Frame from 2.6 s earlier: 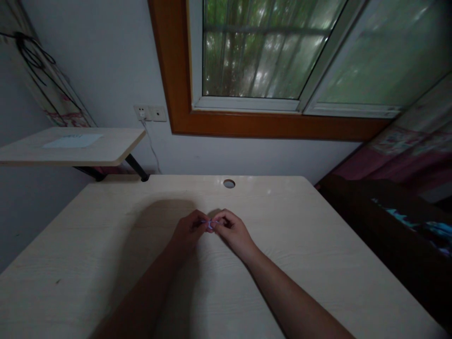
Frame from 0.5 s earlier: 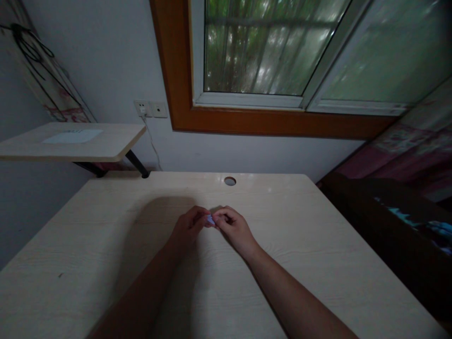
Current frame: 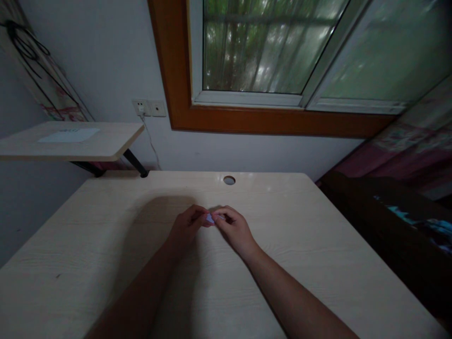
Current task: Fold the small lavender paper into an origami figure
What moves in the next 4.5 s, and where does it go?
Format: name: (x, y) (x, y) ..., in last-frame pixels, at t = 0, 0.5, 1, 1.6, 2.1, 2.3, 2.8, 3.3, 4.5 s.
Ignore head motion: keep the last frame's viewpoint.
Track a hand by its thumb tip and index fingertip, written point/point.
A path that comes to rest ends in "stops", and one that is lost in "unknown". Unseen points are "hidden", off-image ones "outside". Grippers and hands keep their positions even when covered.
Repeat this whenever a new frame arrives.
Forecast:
left hand: (208, 215)/(208, 215) (205, 211)/(207, 211) (210, 219)/(207, 216) (212, 217)/(208, 224) (212, 217)/(211, 226) (211, 217)/(211, 226) (214, 221)/(213, 229) stops
right hand: (213, 217)/(212, 217) (214, 216)/(214, 215) (215, 216)/(217, 206) stops

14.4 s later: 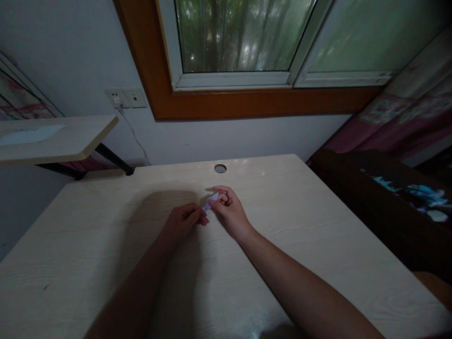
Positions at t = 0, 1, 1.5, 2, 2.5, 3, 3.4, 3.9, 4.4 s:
small lavender folded paper: (210, 202) (205, 202) (204, 203) (205, 204) (206, 206) (207, 208) (207, 209) (207, 211) (206, 208)

